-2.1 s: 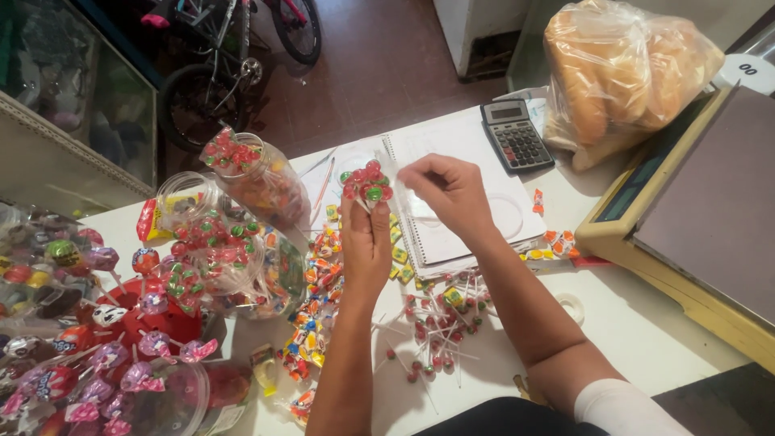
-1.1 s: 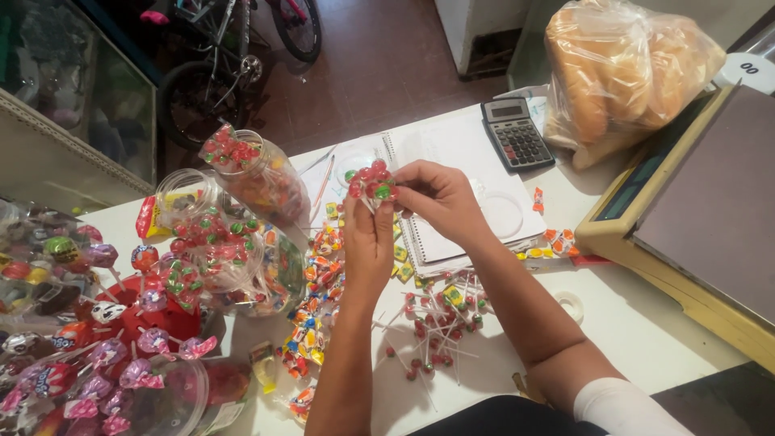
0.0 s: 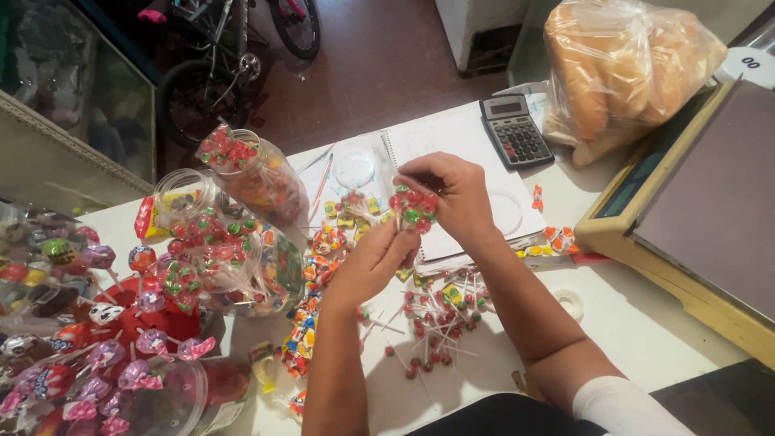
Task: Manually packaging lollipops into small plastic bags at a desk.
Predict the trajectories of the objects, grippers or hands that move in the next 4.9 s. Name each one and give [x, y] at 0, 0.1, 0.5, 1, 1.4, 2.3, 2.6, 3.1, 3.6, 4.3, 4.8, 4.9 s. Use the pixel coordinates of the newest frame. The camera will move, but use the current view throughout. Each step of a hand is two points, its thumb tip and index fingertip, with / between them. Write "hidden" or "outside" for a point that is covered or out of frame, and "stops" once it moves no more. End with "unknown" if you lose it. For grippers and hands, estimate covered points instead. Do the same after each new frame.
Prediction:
bunch of red and green lollipops: [412, 210] [411, 214] [407, 224] [362, 187] [352, 182] [348, 181] [351, 185] [342, 186] [352, 188] [392, 231] [397, 239] [401, 241]
small clear plastic bag: [392, 182] [389, 185] [378, 185] [392, 162] [394, 157] [385, 194] [390, 206] [385, 210] [398, 210] [416, 200] [416, 208] [418, 210]
left hand: [412, 232]/[412, 259] [411, 232]/[409, 265] [401, 240]/[399, 270] [370, 220]/[381, 195] [365, 208]/[378, 198] [355, 198]/[364, 216] [359, 204]/[368, 228] [352, 206]/[364, 223] [362, 211]/[367, 227] [386, 253]/[390, 270] [390, 260]/[386, 283] [391, 262]/[389, 283]
right hand: [397, 176]/[399, 171] [400, 177]/[397, 172] [404, 188]/[394, 183] [398, 181]/[402, 177] [389, 192]/[384, 180] [407, 207]/[385, 200] [398, 220]/[380, 202] [393, 248]/[370, 177] [390, 240]/[373, 197] [413, 221]/[400, 176] [420, 229]/[395, 183] [417, 233]/[396, 186]

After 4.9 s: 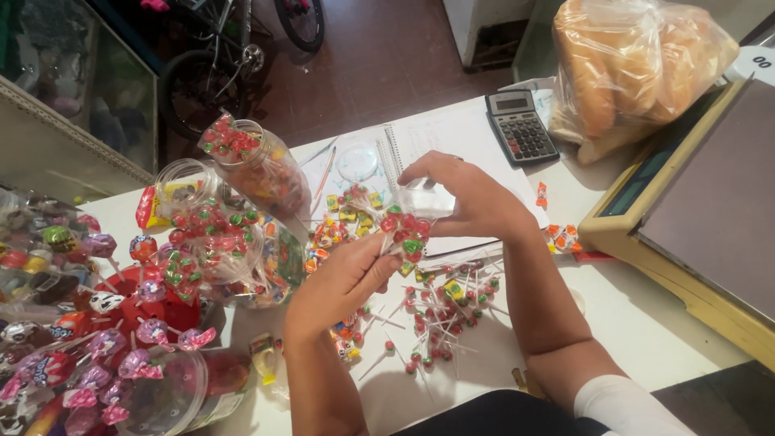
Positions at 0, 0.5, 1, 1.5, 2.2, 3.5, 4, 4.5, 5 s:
bunch of red and green lollipops: [404, 233] [405, 234] [396, 226] [392, 215] [394, 218] [382, 197] [376, 192] [371, 183] [377, 178]
small clear plastic bag: [421, 202] [422, 204] [418, 201] [422, 205] [423, 213] [415, 189] [409, 175] hidden hidden
left hand: [394, 254]/[391, 275] [396, 255]/[391, 276] [388, 250]/[389, 271] [385, 248]/[398, 244] [387, 244]/[400, 250] [385, 218]/[389, 207] [386, 204]/[385, 200] [376, 203]/[368, 203] [386, 206]/[377, 194]
right hand: [420, 226]/[400, 178] [417, 230]/[399, 186] [417, 227]/[396, 186] [412, 219]/[393, 191] [416, 227]/[389, 193] [417, 185]/[404, 168] [408, 180]/[401, 159] [373, 211]/[362, 207] [389, 191]/[373, 187]

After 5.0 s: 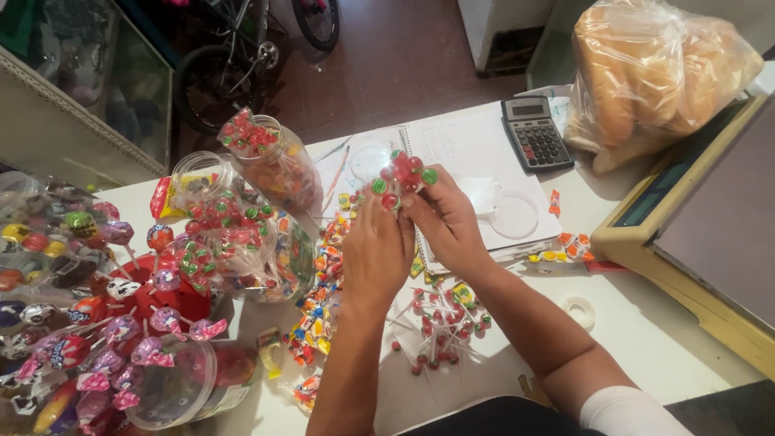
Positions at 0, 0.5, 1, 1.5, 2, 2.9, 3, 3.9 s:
bunch of red and green lollipops: [397, 182] [395, 180] [388, 177] [387, 176] [373, 176] [393, 269] [393, 269] hidden
small bunch of three lollipops: hidden hidden [422, 180] [417, 181] [441, 165] [413, 166] [412, 169] [399, 209]
left hand: [404, 210]/[395, 197] [395, 209]/[395, 207] [387, 204]/[385, 209] [388, 201]/[390, 210] [374, 199]/[371, 213] [399, 263]/[373, 264] [391, 254]/[369, 253] [391, 218]/[386, 225]
right hand: [408, 195]/[392, 190] [410, 195]/[398, 192] [412, 195]/[407, 192] [410, 192]/[407, 193] [428, 177]/[409, 186] [422, 180]/[419, 201] [423, 180]/[420, 198] [428, 222]/[408, 190]

